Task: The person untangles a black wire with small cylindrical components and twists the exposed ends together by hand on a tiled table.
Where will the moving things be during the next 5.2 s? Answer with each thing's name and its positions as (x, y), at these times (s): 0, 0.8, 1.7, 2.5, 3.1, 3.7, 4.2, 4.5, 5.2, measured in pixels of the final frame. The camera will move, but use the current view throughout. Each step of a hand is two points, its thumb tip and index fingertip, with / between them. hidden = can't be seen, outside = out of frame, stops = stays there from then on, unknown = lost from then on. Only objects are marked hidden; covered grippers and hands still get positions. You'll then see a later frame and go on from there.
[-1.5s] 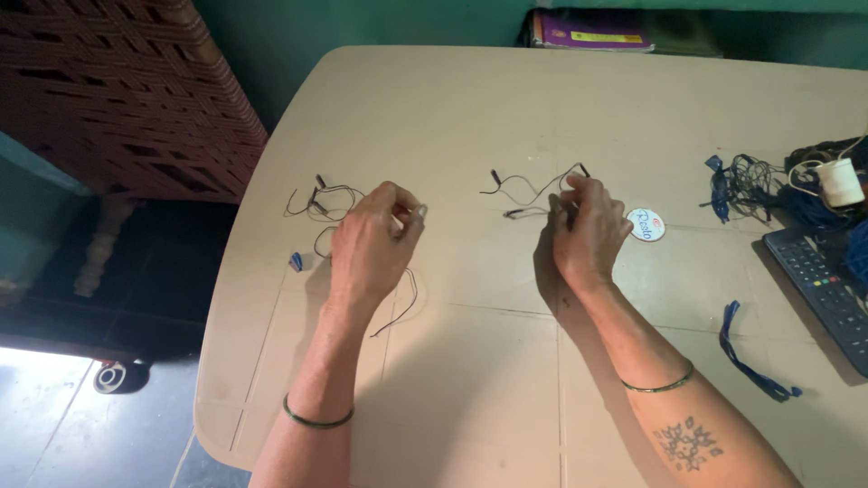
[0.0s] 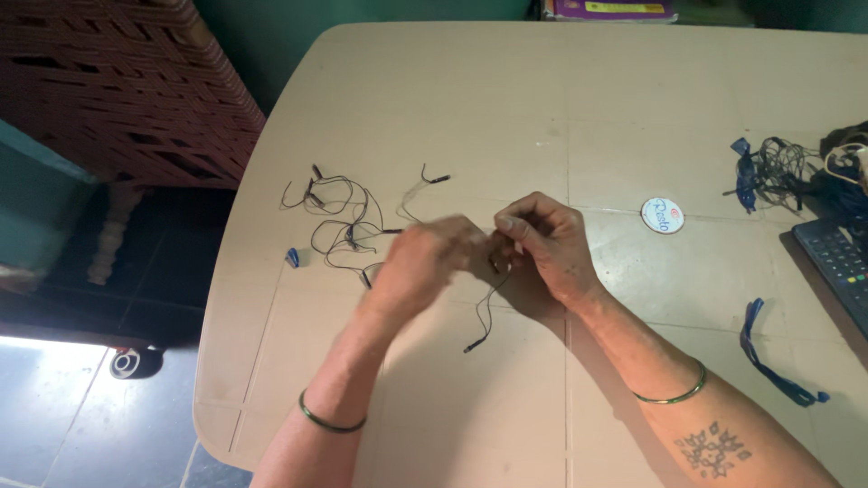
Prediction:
short black wire with small cylindrical components: (486, 258) (427, 193) (477, 189) (444, 202) (468, 239) (469, 235) (488, 225) (497, 220) (487, 218)
left hand: (467, 243)/(481, 235) (261, 154)/(293, 166) (399, 183)/(404, 160) (427, 201)/(423, 201) (478, 237)/(468, 242) (473, 235)/(469, 244) (481, 239)/(476, 241) (481, 248)/(478, 243) (477, 235)/(467, 238)
right hand: (502, 219)/(502, 225) (513, 210)/(507, 226) (531, 194)/(516, 200) (501, 217)/(498, 219) (499, 217)/(495, 214) (490, 232)/(483, 225) (503, 207)/(495, 211) (521, 194)/(514, 200) (508, 212)/(504, 210)

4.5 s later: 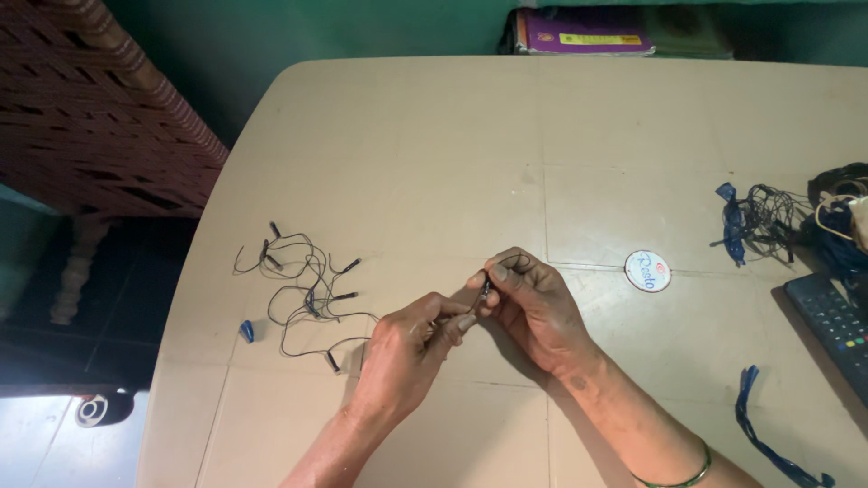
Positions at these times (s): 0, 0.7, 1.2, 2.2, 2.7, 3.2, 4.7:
short black wire with small cylindrical components: (476, 302) (466, 300) (471, 289) (454, 307) (464, 304) (459, 326) (460, 335)
left hand: (461, 325)/(457, 318) (456, 315)/(445, 316) (447, 310)/(440, 308) (442, 308)/(445, 299) (455, 307)/(456, 305) (455, 307)/(453, 316) (457, 307)/(462, 321)
right hand: (500, 267)/(493, 272) (488, 283)/(483, 280) (494, 278)/(487, 280) (478, 301)/(470, 304) (490, 283)/(482, 280) (474, 302)/(476, 295) (473, 303)/(464, 308)

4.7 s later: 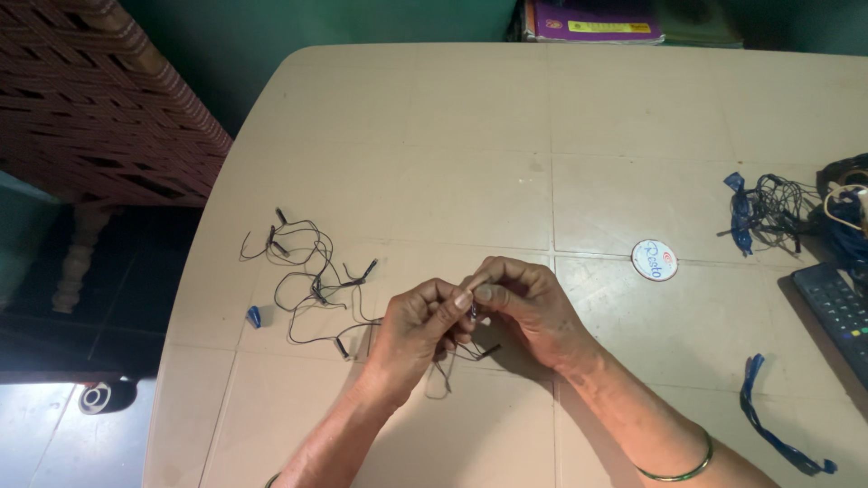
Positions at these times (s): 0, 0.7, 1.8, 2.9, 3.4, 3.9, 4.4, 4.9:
short black wire with small cylindrical components: (467, 323) (467, 323) (470, 307) (446, 353) (460, 311) (452, 321) (470, 296) (451, 288)
left hand: (465, 295)/(469, 309) (463, 297)/(471, 315) (462, 297)/(471, 301) (465, 322)/(470, 343) (457, 301)/(457, 317) (457, 291)/(471, 323) (460, 296)/(466, 320) (436, 288)/(445, 279)
right hand: (481, 291)/(472, 296) (481, 294)/(477, 294) (479, 279)/(470, 281) (482, 319)/(458, 317) (494, 267)/(481, 278) (482, 289)/(473, 289) (498, 264)/(488, 273) (477, 275)/(474, 284)

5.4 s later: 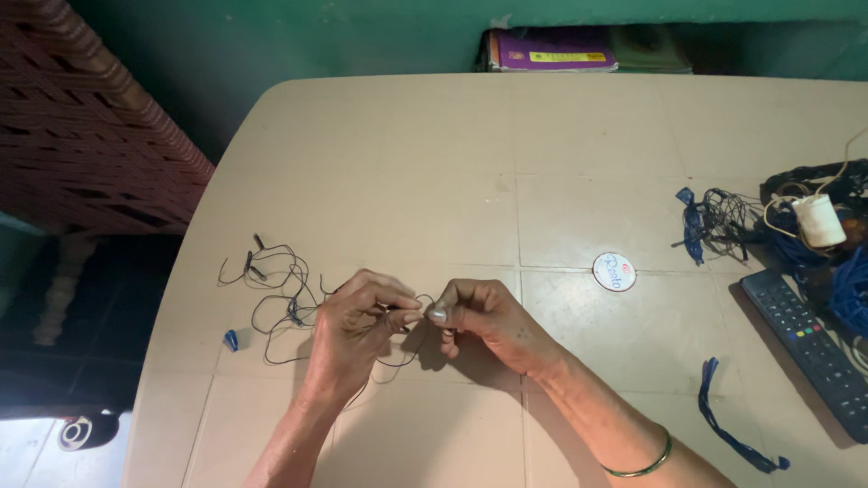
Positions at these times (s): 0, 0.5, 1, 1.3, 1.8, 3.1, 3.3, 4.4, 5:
left hand: (405, 312)/(412, 307) (405, 309)/(406, 303) (413, 310)/(418, 300) (399, 297)/(397, 286) (408, 313)/(411, 307) (395, 333)/(395, 326) (400, 344)/(398, 324) (413, 320)/(414, 311) (408, 314)/(409, 309)
right hand: (435, 310)/(445, 327) (433, 316)/(439, 332) (426, 332)/(424, 336) (431, 326)/(435, 333) (439, 307)/(439, 316) (443, 308)/(443, 315) (443, 307)/(448, 317) (429, 331)/(434, 341) (435, 314)/(426, 334)

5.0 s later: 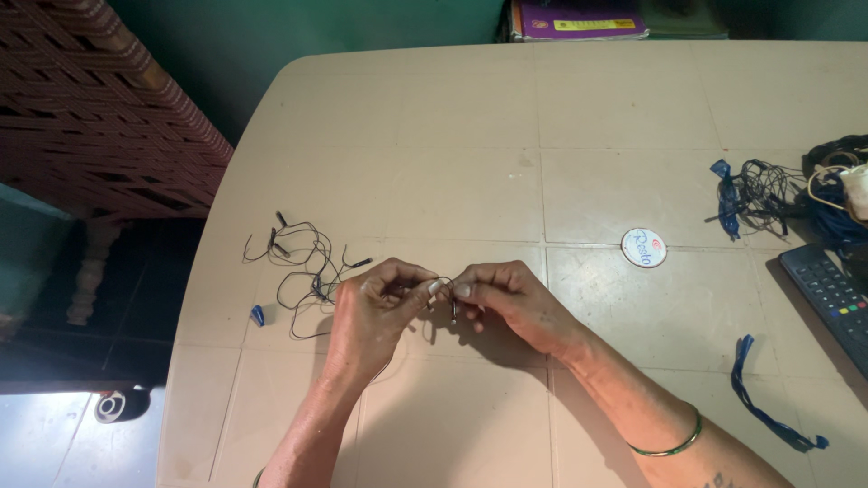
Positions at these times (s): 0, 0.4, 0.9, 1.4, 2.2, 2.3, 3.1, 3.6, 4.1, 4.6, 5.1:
left hand: (429, 286)/(430, 281) (436, 290)/(437, 285) (424, 276)/(429, 272) (439, 288)/(443, 279) (434, 288)/(431, 285) (431, 282)/(429, 281) (446, 293)/(439, 289) (436, 294)/(438, 289) (446, 298)/(448, 284) (441, 302)/(441, 287) (458, 307)/(447, 254)
right hand: (457, 285)/(448, 306) (452, 297)/(454, 308) (454, 292)/(462, 308) (464, 283)/(467, 300) (465, 280)/(467, 292) (462, 284)/(464, 296) (456, 296)/(456, 305) (461, 289)/(461, 292) (470, 291)/(464, 280) (464, 288)/(456, 288) (477, 270)/(471, 271)

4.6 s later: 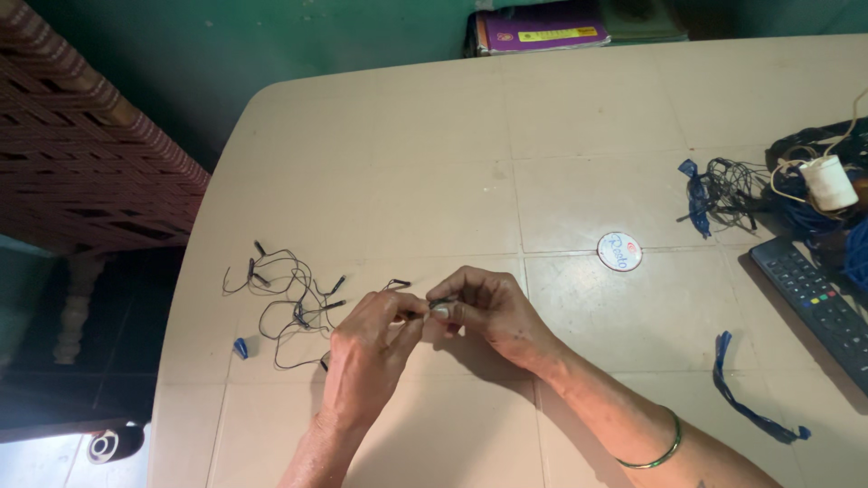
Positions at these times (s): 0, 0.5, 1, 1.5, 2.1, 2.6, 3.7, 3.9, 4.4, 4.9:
short black wire with small cylindrical components: (426, 304) (428, 298) (430, 304) (430, 317) (430, 297) (422, 302) (437, 313) (435, 305) (429, 301) (451, 274)
left hand: (418, 321)/(417, 307) (434, 327)/(420, 274) (421, 314)/(425, 294) (418, 309)/(421, 301) (407, 308)/(410, 289) (400, 301)/(396, 296) (434, 321)/(438, 315) (431, 312)/(432, 309) (439, 314)/(431, 307) (424, 307)/(419, 266)
right hand: (441, 306)/(433, 306) (453, 287)/(447, 288) (442, 298)/(440, 301) (434, 310)/(436, 311) (451, 301)/(443, 285) (447, 297)/(437, 290) (439, 318)/(461, 302) (440, 314)/(462, 304) (442, 315)/(447, 304) (456, 287)/(458, 276)

